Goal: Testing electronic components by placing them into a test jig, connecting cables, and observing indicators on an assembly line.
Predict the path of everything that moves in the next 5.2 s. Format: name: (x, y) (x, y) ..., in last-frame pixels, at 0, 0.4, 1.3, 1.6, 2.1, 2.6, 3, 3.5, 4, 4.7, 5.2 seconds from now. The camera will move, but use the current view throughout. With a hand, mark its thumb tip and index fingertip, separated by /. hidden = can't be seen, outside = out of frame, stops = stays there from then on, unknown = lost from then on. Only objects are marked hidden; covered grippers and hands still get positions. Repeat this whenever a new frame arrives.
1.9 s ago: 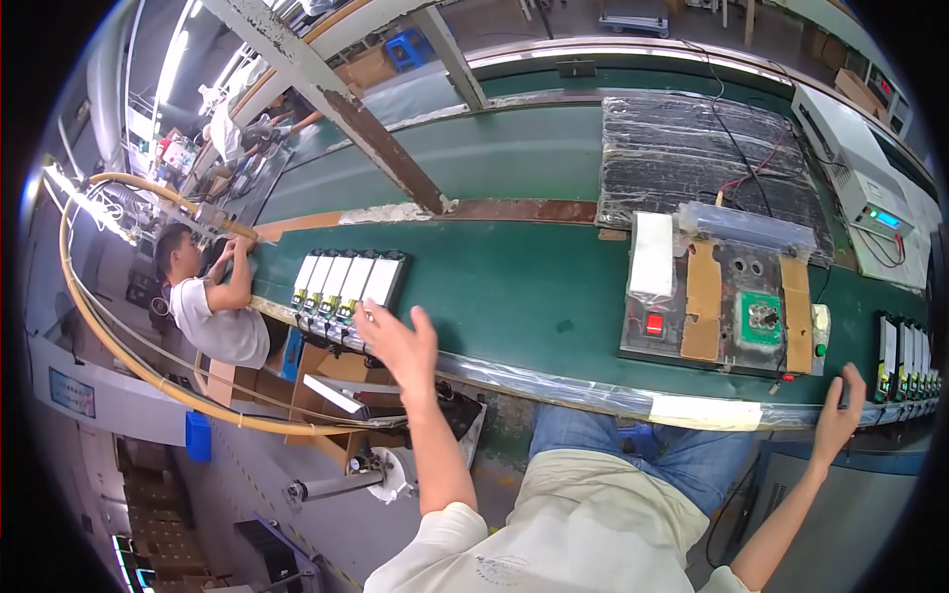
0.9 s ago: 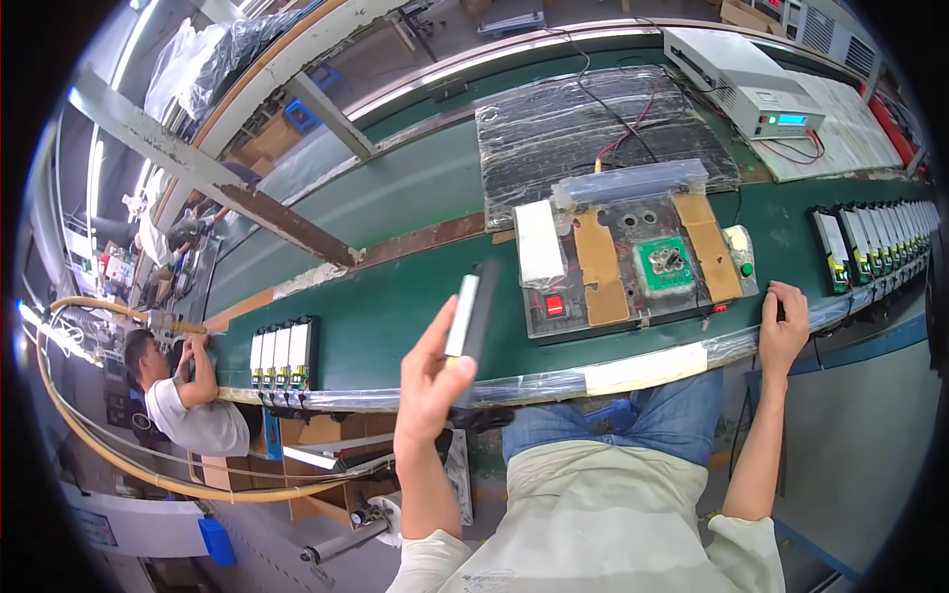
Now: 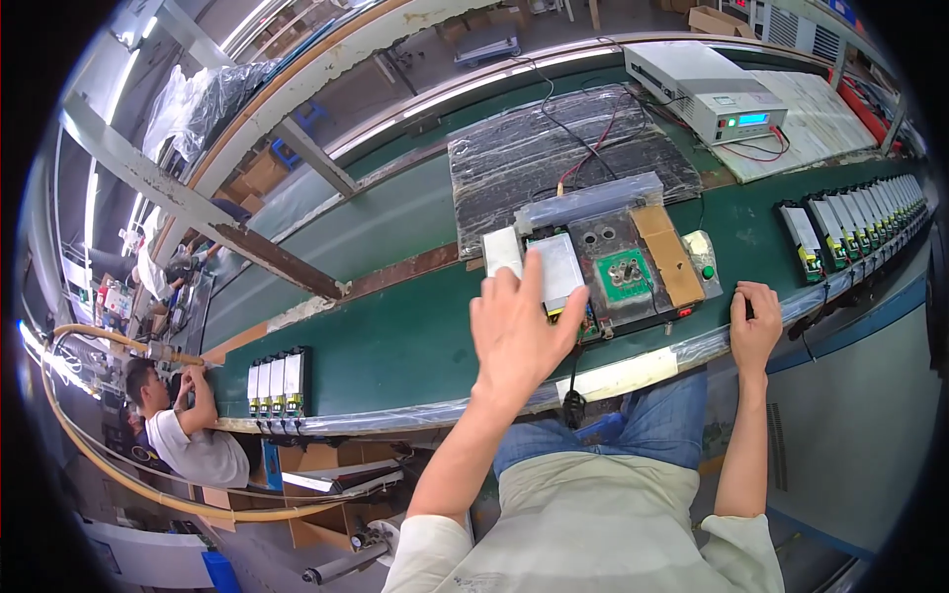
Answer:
thin black test lead with metal connector: hidden hidden (658, 309) (658, 309) (646, 325) (637, 325) (643, 324) (650, 320) (656, 312) (660, 321) (660, 321)
left hand: (574, 305)/(526, 259) (565, 348)/(518, 294) (544, 386)/(513, 347) (566, 443)/(561, 420) (544, 453)/(537, 432) (582, 400)/(583, 385) (629, 388)/(625, 347) (649, 365)/(634, 357) (655, 352)/(646, 342) (468, 332)/(456, 316) (473, 332)/(474, 317)
right hand: (743, 292)/(743, 290) (651, 231)/(653, 212) (641, 249)/(636, 219) (684, 325)/(685, 314) (647, 341)/(649, 337) (640, 338)/(631, 338) (648, 331)/(638, 335) (652, 329)/(643, 327) (654, 323)/(655, 314) (668, 260)/(668, 239) (729, 267)/(727, 255)

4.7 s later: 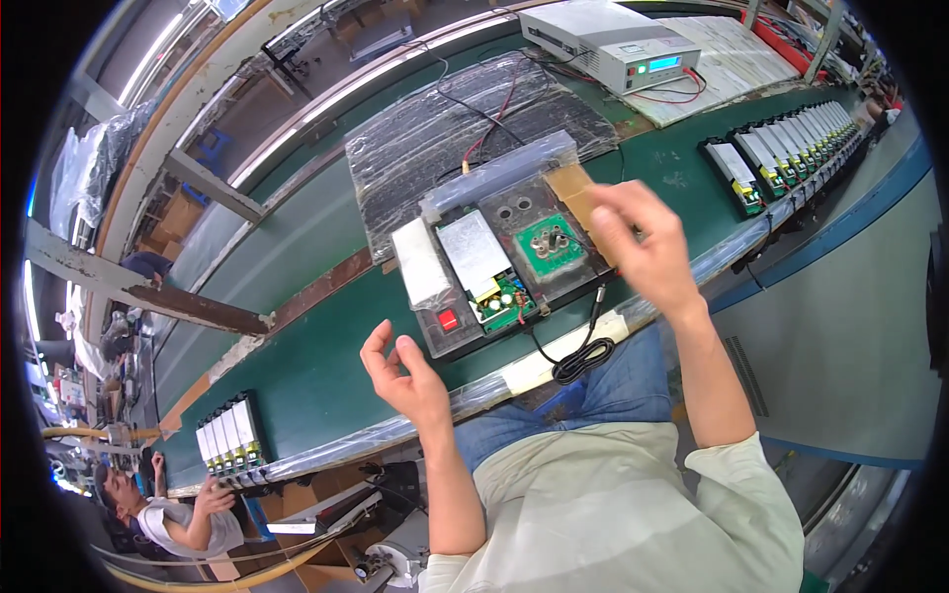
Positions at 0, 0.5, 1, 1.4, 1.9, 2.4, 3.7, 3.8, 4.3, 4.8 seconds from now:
left hand: (399, 338)/(383, 323) (405, 335)/(403, 320) (407, 333)/(408, 320) (406, 334)/(412, 322) (407, 335)/(413, 324) (426, 346)/(415, 326) (452, 350)/(422, 313) stops
right hand: (597, 218)/(593, 197) (663, 214)/(659, 203) (662, 213)/(650, 214) stops

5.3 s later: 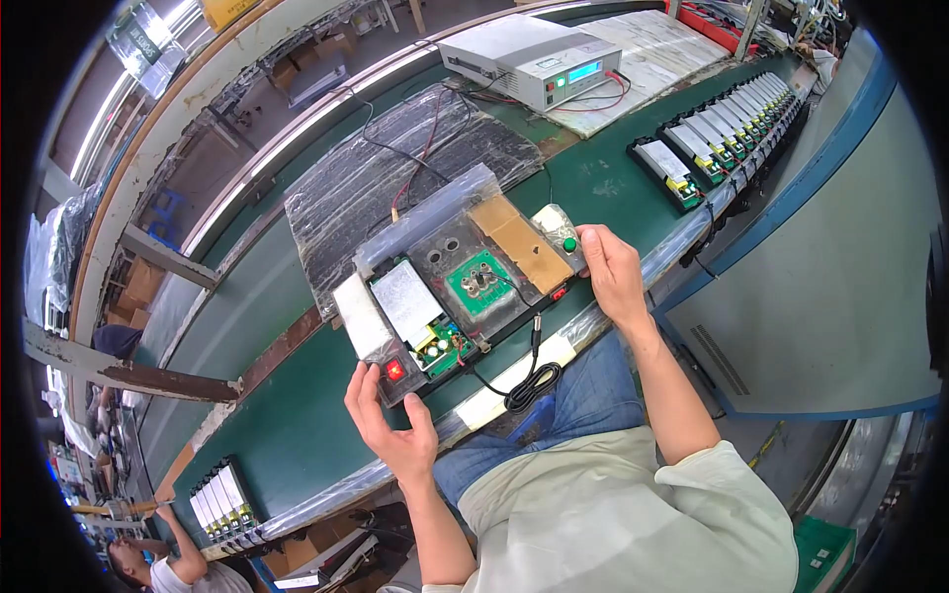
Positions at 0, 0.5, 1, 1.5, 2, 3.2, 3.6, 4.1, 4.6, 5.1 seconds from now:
power adapter with silver plate and black cord: (414, 314) (414, 314) (414, 314) (414, 314) (414, 314) (408, 312) (406, 310) (491, 296) (626, 206) (654, 176)
left hand: (406, 397)/(373, 368) (407, 398)/(383, 366) (405, 399)/(393, 372) (497, 427)/(490, 398) (551, 371)/(529, 334) (397, 388)/(372, 366) stops
right hand: (586, 230)/(575, 235) (588, 230)/(576, 234) (593, 226)/(577, 232) (564, 307)/(556, 299) (532, 333)/(529, 327) (428, 368)/(418, 305) (431, 369)/(420, 317) (560, 354)/(567, 269) (636, 241)/(650, 204) (660, 206)/(675, 179)

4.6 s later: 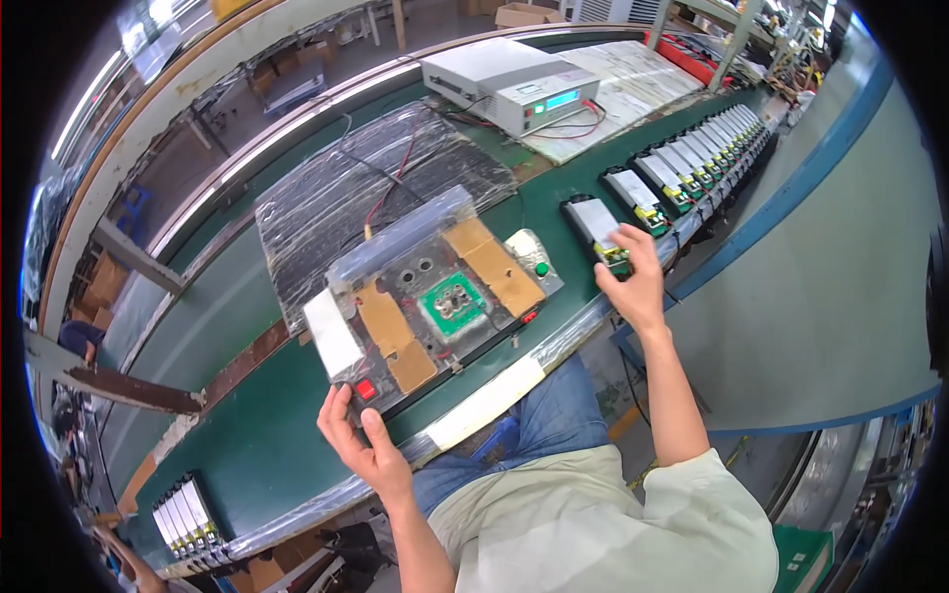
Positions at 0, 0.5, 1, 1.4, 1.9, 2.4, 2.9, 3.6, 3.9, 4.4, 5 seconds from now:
power adapter with silver plate and black cord: (598, 233) (625, 205) stops
power adapter with silver plate and black cord: (199, 508) (199, 508) (199, 508) (199, 508) (212, 491) (288, 435) (374, 334) (391, 330) stops
left hand: (365, 411)/(344, 390) (364, 410)/(342, 389) (377, 407)/(350, 385) (221, 500)/(197, 512) (237, 498)/(203, 512) (305, 464)/(270, 423) (413, 360)/(343, 323) (412, 402)/(353, 355) (423, 400)/(351, 363) (427, 391)/(354, 366) (460, 480)/(443, 462)
right hand: (605, 267)/(620, 231) (628, 233)/(645, 208) (595, 256)/(600, 228) (588, 259)/(582, 246) (596, 258)/(590, 246) (588, 265)/(580, 256) (582, 268)/(577, 261) (582, 262)/(577, 254) (480, 231)/(477, 211) (392, 240)/(411, 214) (571, 341)/(564, 329)

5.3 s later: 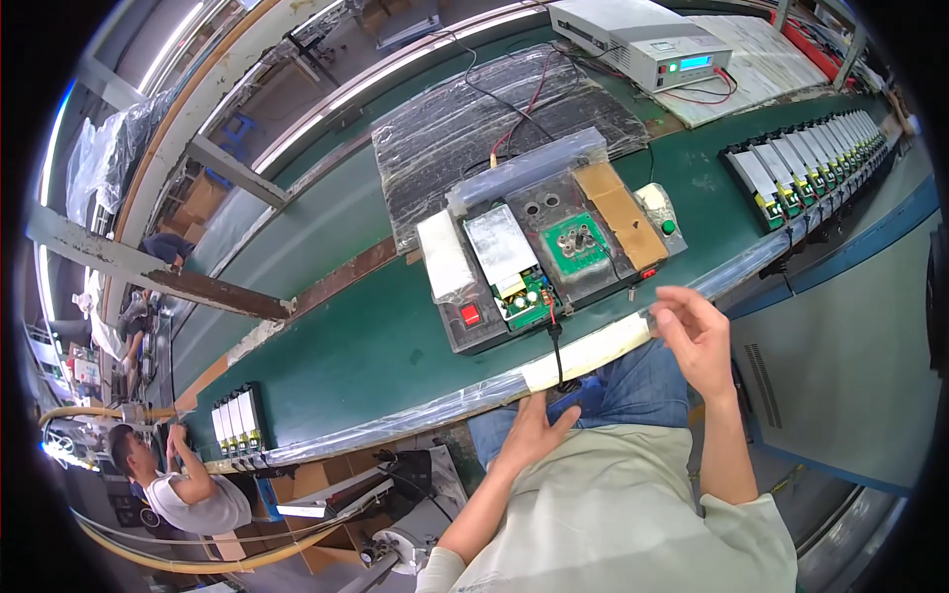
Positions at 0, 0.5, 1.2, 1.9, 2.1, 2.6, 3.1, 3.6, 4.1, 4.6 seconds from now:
thin black test lead with metal connector: (624, 283) (619, 286) (612, 289) (606, 297) (608, 297) (618, 294) (628, 288) (637, 282) stops
left hand: (564, 403)/(547, 384) (527, 448)/(515, 426) (536, 380)/(547, 364) (618, 343)/(609, 359) (622, 333)/(608, 357) (635, 329)/(621, 349) (631, 357)/(624, 340) (425, 325)/(412, 308) (429, 323)/(424, 307) (431, 322)/(428, 307)
right hand: (659, 313)/(657, 295) (616, 305)/(621, 289) (613, 303)/(606, 303) (607, 302)/(597, 308) (608, 300)/(600, 309) (621, 306)/(620, 314) (592, 243)/(594, 227) (642, 210)/(640, 193) (694, 211)/(684, 201) (696, 210)/(675, 209)

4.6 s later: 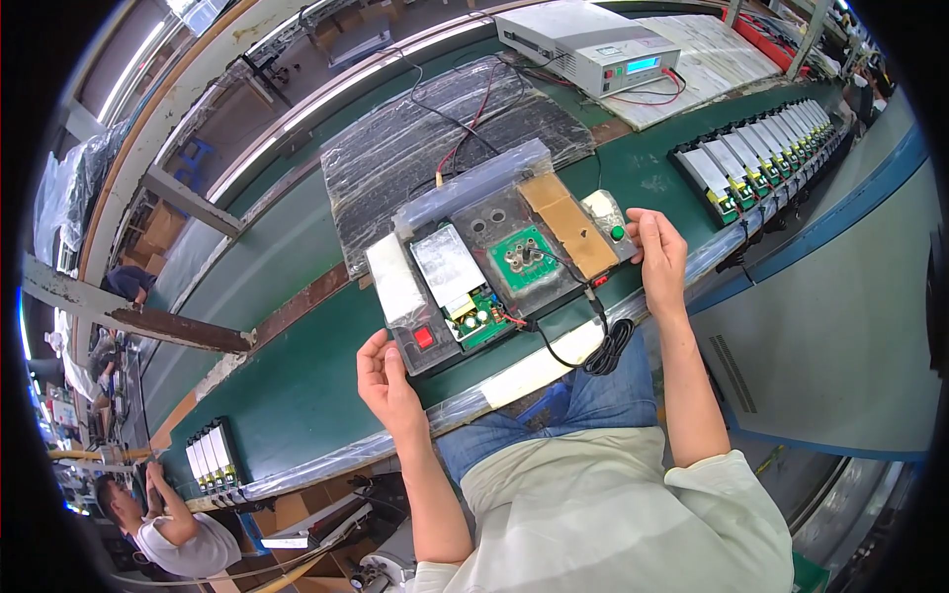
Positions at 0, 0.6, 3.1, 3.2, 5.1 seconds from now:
left hand: (388, 345)/(384, 331) (389, 345)/(384, 331) (430, 368)/(400, 326) (430, 368)/(401, 328) (431, 368)/(421, 330)

